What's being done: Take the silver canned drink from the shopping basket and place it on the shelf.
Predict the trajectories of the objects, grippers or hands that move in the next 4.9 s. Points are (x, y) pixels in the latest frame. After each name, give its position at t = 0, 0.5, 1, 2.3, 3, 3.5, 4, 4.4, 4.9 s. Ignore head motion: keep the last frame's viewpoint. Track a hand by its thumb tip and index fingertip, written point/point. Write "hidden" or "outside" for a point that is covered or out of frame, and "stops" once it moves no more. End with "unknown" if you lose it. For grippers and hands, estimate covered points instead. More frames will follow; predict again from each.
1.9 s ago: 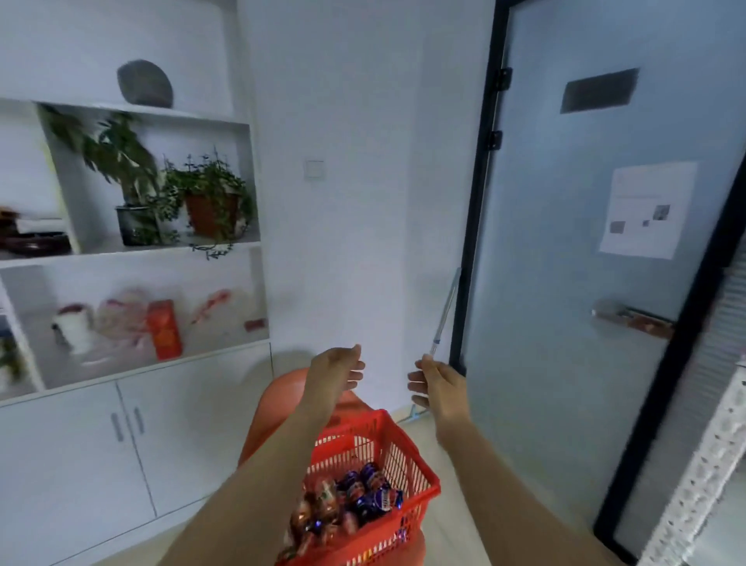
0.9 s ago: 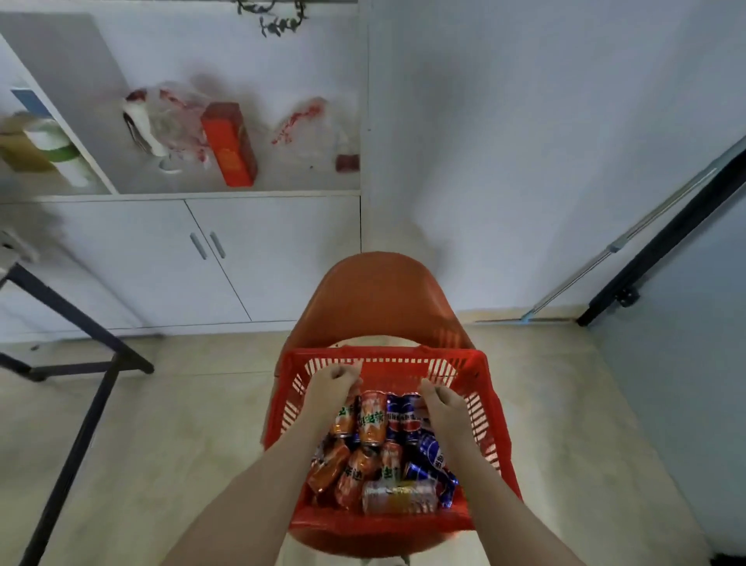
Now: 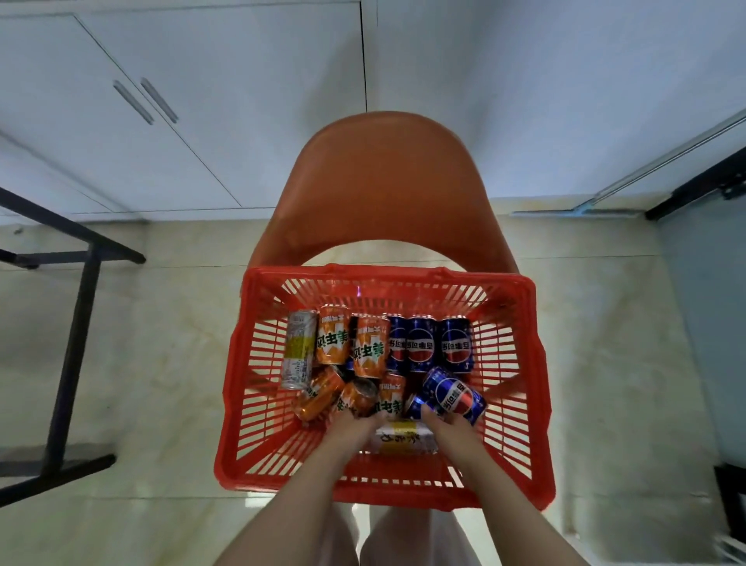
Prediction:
silver can with yellow band: (402, 438) (395, 408) (387, 374) hidden hidden hidden hidden hidden hidden
left hand: (392, 411)/(377, 416) (376, 403)/(366, 397) (346, 371)/(344, 348) unknown
right hand: (417, 407)/(422, 407) (424, 383)/(434, 399) (441, 340)/(454, 369) unknown

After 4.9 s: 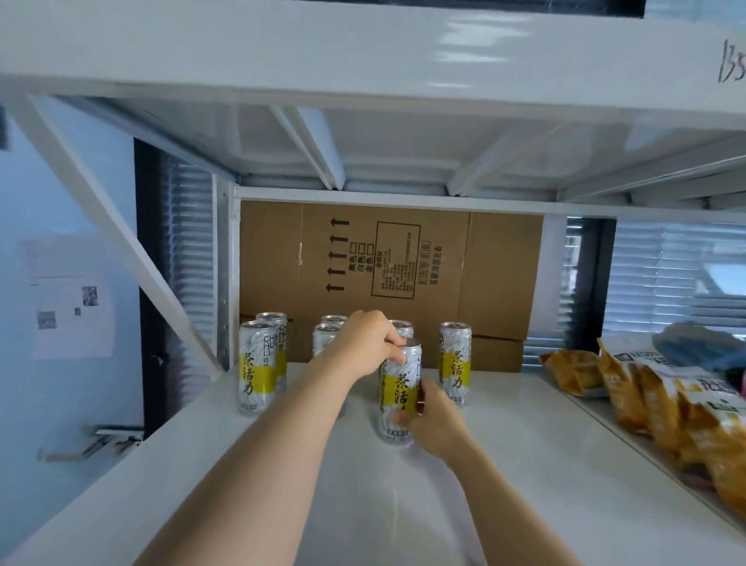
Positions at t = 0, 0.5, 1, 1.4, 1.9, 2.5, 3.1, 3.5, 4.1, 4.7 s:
silver can with yellow band: (399, 391) (398, 381) (399, 378) (398, 379) (402, 376) (391, 384) stops
left hand: (405, 355)/(404, 340) (404, 349)/(402, 334) (403, 345)/(401, 333) (401, 343)/(402, 331) (399, 355)/(392, 310) (260, 375)/(257, 366) unknown
right hand: (393, 413)/(406, 397) (391, 405)/(401, 389) (399, 403)/(408, 399) (400, 402)/(406, 405) (411, 380)/(412, 387) (304, 350)/(289, 369) unknown

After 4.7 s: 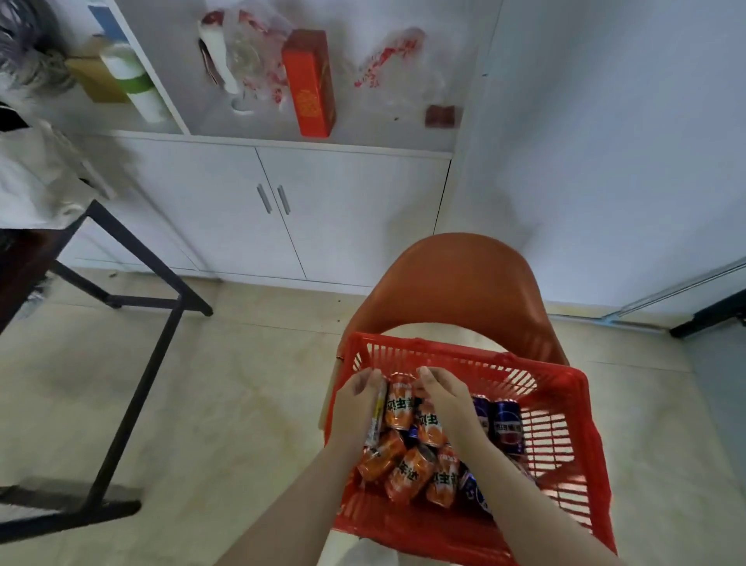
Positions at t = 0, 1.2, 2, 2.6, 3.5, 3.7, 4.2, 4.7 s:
silver can with yellow band: (377, 411) (393, 400) (550, 361) hidden hidden hidden hidden hidden
left hand: (383, 367)/(382, 372) (389, 408)/(384, 414) (483, 351)/(465, 356) unknown
right hand: (421, 368)/(412, 372) (397, 370)/(406, 378) (615, 347)/(621, 365) unknown

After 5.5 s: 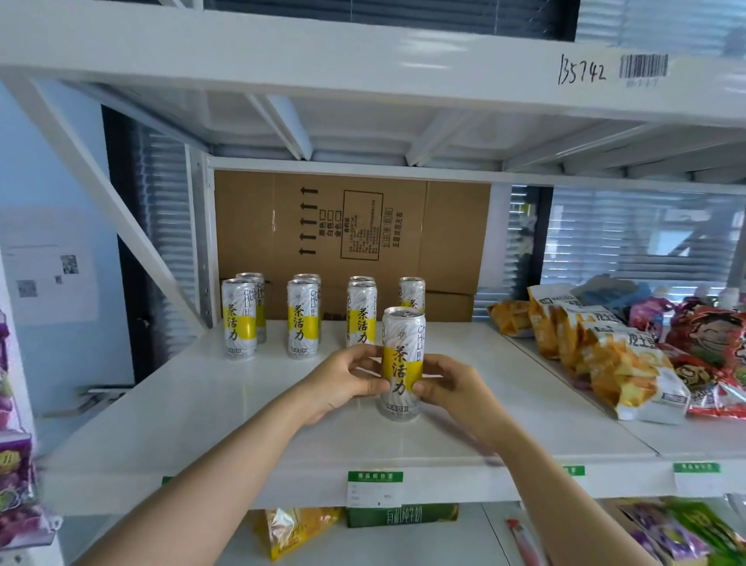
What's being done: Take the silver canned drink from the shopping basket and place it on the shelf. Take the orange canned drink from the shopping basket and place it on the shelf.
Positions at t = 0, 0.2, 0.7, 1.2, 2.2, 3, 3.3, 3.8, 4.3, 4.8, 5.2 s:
silver can with yellow band: (401, 363) (405, 363) (415, 339) (414, 323) stops
left hand: (390, 389)/(390, 357) (396, 401)/(391, 362) (417, 368)/(405, 351) (414, 353)/(405, 334) (411, 350)/(404, 330) (352, 338)/(355, 339) (189, 318)/(201, 322) unknown
right hand: (414, 391)/(409, 367) (407, 398)/(406, 369) (424, 367)/(425, 358) (418, 351)/(420, 348) (416, 347)/(421, 346) (399, 334)/(390, 351) (246, 288)/(231, 313) unknown

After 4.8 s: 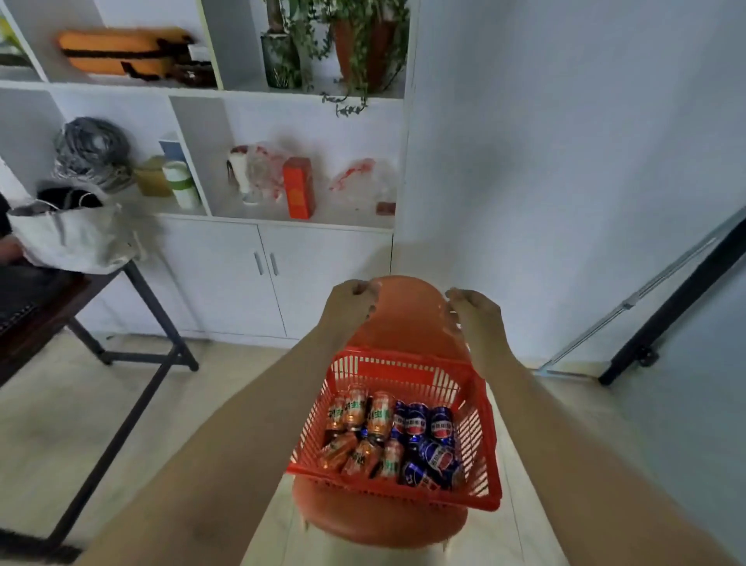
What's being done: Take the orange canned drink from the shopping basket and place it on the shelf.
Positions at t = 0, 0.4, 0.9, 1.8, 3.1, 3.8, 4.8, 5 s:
orange soda can: (380, 414) (380, 414) (379, 405) (402, 405) (735, 432) hidden hidden hidden
left hand: (379, 285)/(380, 295) (366, 331)/(366, 341) (370, 397)/(371, 408) (392, 386)/(380, 386) (730, 373)/(707, 395) unknown
right hand: (450, 289)/(441, 297) (405, 328)/(401, 334) (389, 377)/(391, 385) (407, 386)/(418, 400) outside unknown

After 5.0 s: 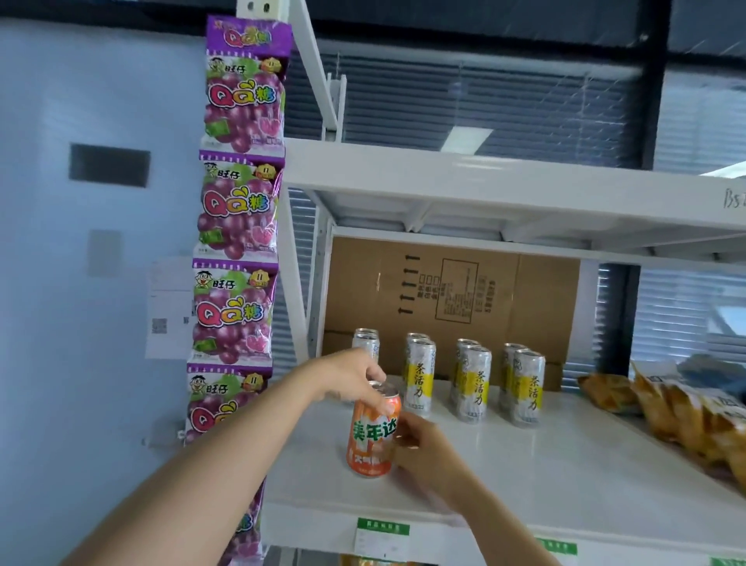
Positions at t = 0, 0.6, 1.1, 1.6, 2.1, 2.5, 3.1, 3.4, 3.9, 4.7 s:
orange soda can: (374, 429) (357, 412) (360, 393) (362, 391) (365, 394) (365, 394) (365, 394) (365, 394) hidden hidden
left hand: (396, 412)/(387, 392) (359, 384)/(354, 370) (358, 372)/(357, 359) (360, 372)/(359, 359) (359, 366)/(355, 346) (381, 359)/(364, 346) outside outside unknown
right hand: (370, 451)/(373, 425) (351, 424)/(359, 405) (357, 404)/(366, 393) (360, 405)/(363, 394) (385, 394)/(384, 396) (418, 373)/(401, 387) (435, 548)/outside outside unknown

